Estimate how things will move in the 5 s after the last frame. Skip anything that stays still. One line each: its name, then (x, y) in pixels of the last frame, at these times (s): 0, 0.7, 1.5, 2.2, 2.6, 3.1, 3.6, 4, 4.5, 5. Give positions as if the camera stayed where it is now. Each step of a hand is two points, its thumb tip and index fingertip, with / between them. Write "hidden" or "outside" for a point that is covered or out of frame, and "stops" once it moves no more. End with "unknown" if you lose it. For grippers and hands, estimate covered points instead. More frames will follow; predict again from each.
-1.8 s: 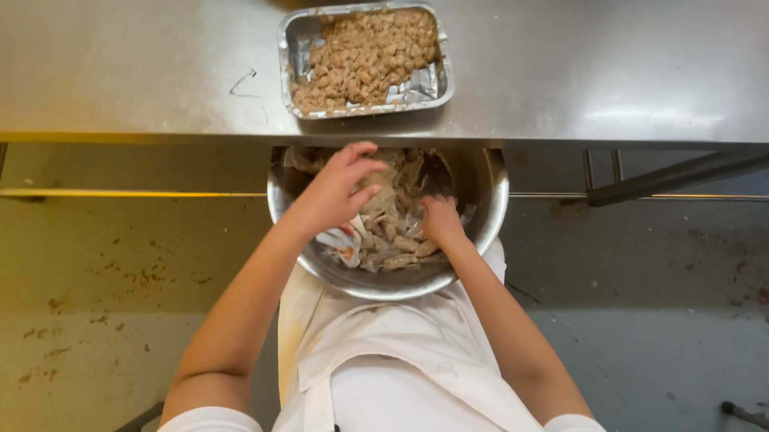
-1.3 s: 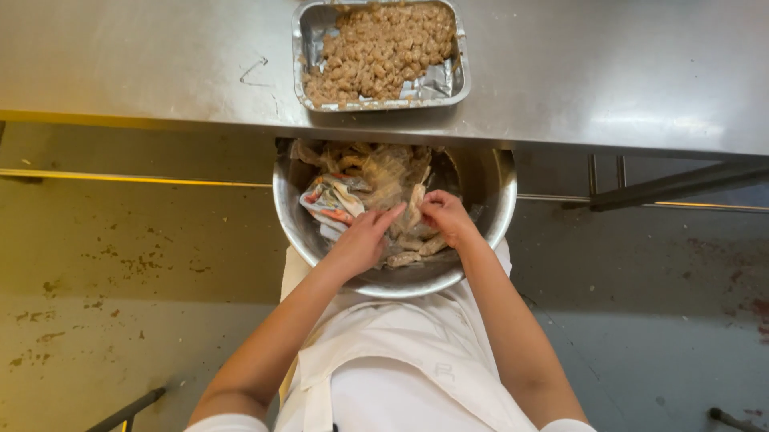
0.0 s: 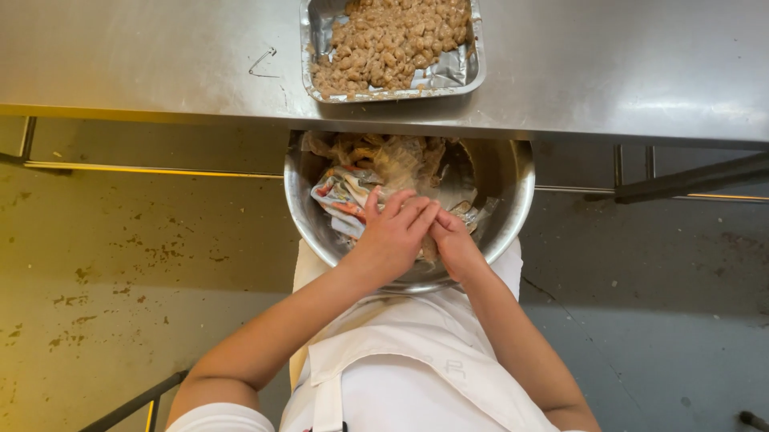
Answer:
metal safety pin: (262, 65) (262, 65) (262, 65) hidden hidden (292, 59) (282, 84) stops
small sausage in clear casing: (428, 246) (485, 231) (391, 218) (400, 210) (402, 213) (408, 224) (408, 223) (409, 230) (403, 244) (407, 244)
left hand: (421, 227)/(436, 207) (347, 84)/(372, 71) (384, 190)/(391, 199) (330, 158)/(350, 153) (352, 140)/(358, 145) (277, 58)/(283, 62) (279, 100)/(306, 97) (404, 222)/(406, 218) (397, 236)/(400, 232) (403, 232)/(405, 229)
right hand: (425, 213)/(412, 216) (482, 213)/(472, 230) (407, 202)/(406, 198) (422, 195)/(419, 193) (425, 202)/(422, 200) (422, 213)/(416, 214) (423, 214)/(420, 205) (414, 218)/(420, 215) (405, 235)/(411, 223) (402, 236)/(396, 234)

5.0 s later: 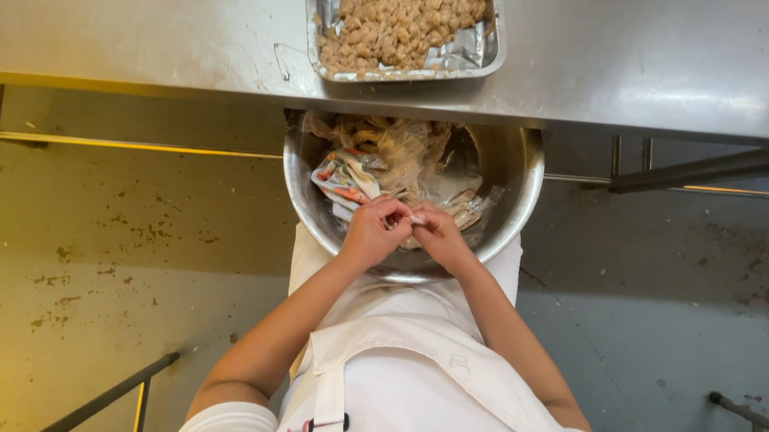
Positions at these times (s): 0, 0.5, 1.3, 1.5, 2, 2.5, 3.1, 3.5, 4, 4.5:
metal safety pin: (282, 59) (282, 59) (282, 59) (282, 59) (282, 59) (282, 59) (285, 83) (289, 63) (295, 33) (282, 48)
white cloth with orange print: (345, 181) (395, 230) (339, 155) stops
small sausage in clear casing: hidden hidden hidden hidden (432, 221) (425, 238) (428, 203) (425, 206) (431, 211) (423, 220)
left hand: (409, 221)/(411, 218) (397, 213)/(395, 204) (396, 113)/(392, 106) (419, 109)/(433, 72) (432, 160)/(445, 175) (393, 146)/(402, 165) (282, 90)/(287, 88) (420, 181)/(437, 182) (281, 45)/(283, 45) (256, 78)/outside
right hand: (407, 225)/(401, 223) (405, 218)/(400, 222) (443, 233)/(437, 225) (447, 226)/(445, 225) (440, 199)/(431, 193) (426, 217)/(418, 225) (454, 184)/(444, 187) (447, 179)/(443, 175) (448, 187)/(438, 189) (435, 202)/(424, 205)

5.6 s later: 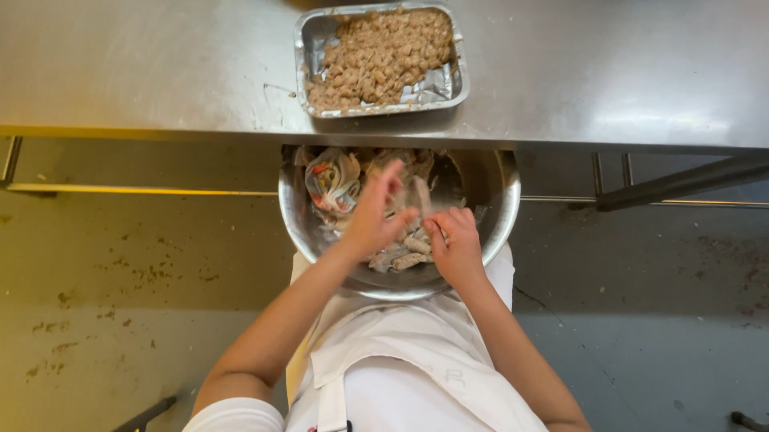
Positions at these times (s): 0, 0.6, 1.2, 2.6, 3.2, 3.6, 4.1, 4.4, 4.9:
white cloth with orange print: (333, 181) (333, 181) (333, 181) (333, 181) (375, 234) (370, 207) (337, 211) stops
small sausage in clear casing: (434, 233) (437, 231) (424, 279) (399, 252) (395, 260) hidden hidden hidden hidden
small sausage in clear casing: hidden hidden hidden hidden hidden hidden hidden (444, 231) (427, 238)
left hand: (422, 210)/(400, 162) (407, 212)/(409, 197) (411, 228)/(410, 247) (393, 243)/(395, 243) (388, 232)/(387, 218) (362, 202)/(362, 198) (361, 97)/(356, 57) (409, 239)/(413, 234) (433, 213)/(437, 220)
right hand: (426, 224)/(426, 229) (444, 190)/(440, 209) (420, 247)/(421, 247) (401, 244)/(394, 245) (390, 229)/(385, 234) (380, 232)/(376, 239) (454, 213)/(438, 198) (448, 236)/(452, 231) (424, 239)/(420, 224)

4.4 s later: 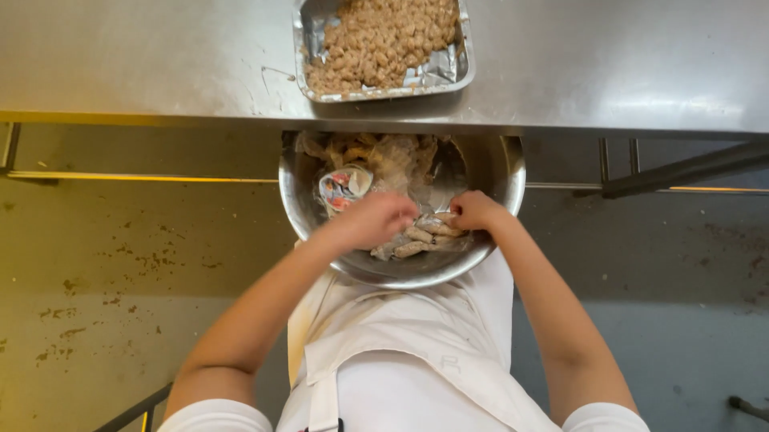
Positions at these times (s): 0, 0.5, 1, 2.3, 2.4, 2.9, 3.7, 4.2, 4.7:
small sausage in clear casing: (447, 220) (430, 227) hidden (403, 199) (404, 202) (407, 210) (417, 223) (481, 225) (398, 214)
left hand: (412, 228)/(416, 223) (437, 201)/(441, 209) (425, 190)/(431, 210) (351, 148)/(358, 148) (384, 172)/(390, 176) (399, 194)/(401, 196) (412, 214)/(406, 209) (353, 116)/(338, 75) (404, 229)/(407, 226)
right hand: (451, 224)/(456, 220) (427, 228)/(424, 213) (416, 214)/(399, 218) (429, 182)/(423, 182) (428, 183)/(424, 183) (420, 189)/(420, 193) (416, 219)/(411, 221) (468, 215)/(462, 221) (417, 205)/(414, 204)

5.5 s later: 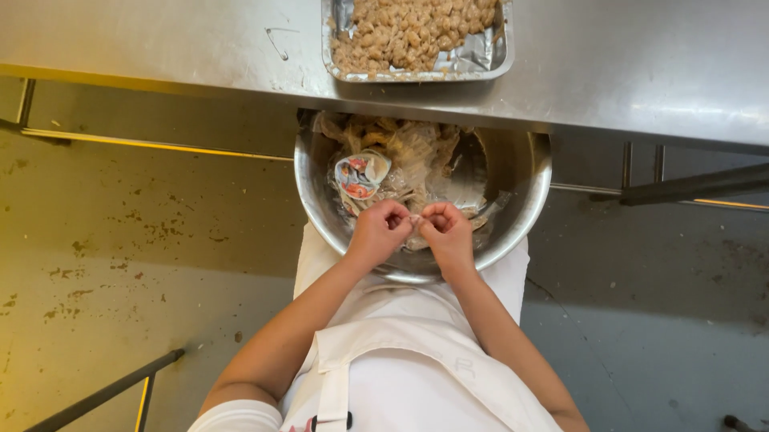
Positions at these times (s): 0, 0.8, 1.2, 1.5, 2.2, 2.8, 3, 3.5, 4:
white cloth with orange print: (361, 179) (375, 174) (393, 211) (371, 189) (363, 191) stops
small sausage in clear casing: hidden hidden hidden hidden (461, 224) (432, 243) (434, 244) (458, 238) (483, 231)
left hand: (409, 224)/(408, 220) (373, 177)/(368, 160) (398, 208)/(398, 208) (364, 188)/(349, 155) (426, 214)/(432, 207) (423, 161)/(428, 176) (399, 151)/(397, 137) (424, 225)/(417, 221) (353, 98)/(361, 48)
right hand: (415, 219)/(423, 213) (422, 216)/(412, 215) (395, 218)/(390, 220) (411, 194)/(403, 194) (465, 209)/(465, 202) (437, 210)/(427, 221) (435, 215)/(424, 223) (431, 226)/(425, 227) (481, 206)/(469, 219)

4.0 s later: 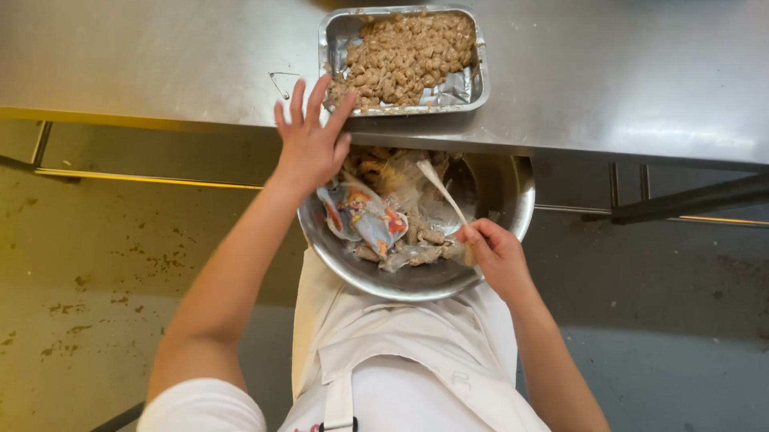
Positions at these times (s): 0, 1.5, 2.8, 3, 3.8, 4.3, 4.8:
white cloth with orange print: (363, 217) (363, 217) (361, 223) (345, 211) stops
small sausage in clear casing: (471, 251) (406, 270) hidden hidden hidden hidden hidden
small sausage in clear casing: hidden hidden hidden (410, 242) (427, 253) stops
left hand: (348, 135)/(353, 93) (402, 264)/(403, 257) (350, 220)/(345, 201) (411, 257)/(420, 228) (427, 186)/(438, 201) (390, 179)/(382, 164) (417, 216)/(425, 225)
right hand: (468, 228)/(458, 241) (407, 263)/(409, 257) (401, 239)/(397, 243) (428, 230)/(427, 216) (437, 219)/(426, 213) (431, 231)/(424, 239) (416, 230)/(401, 227)

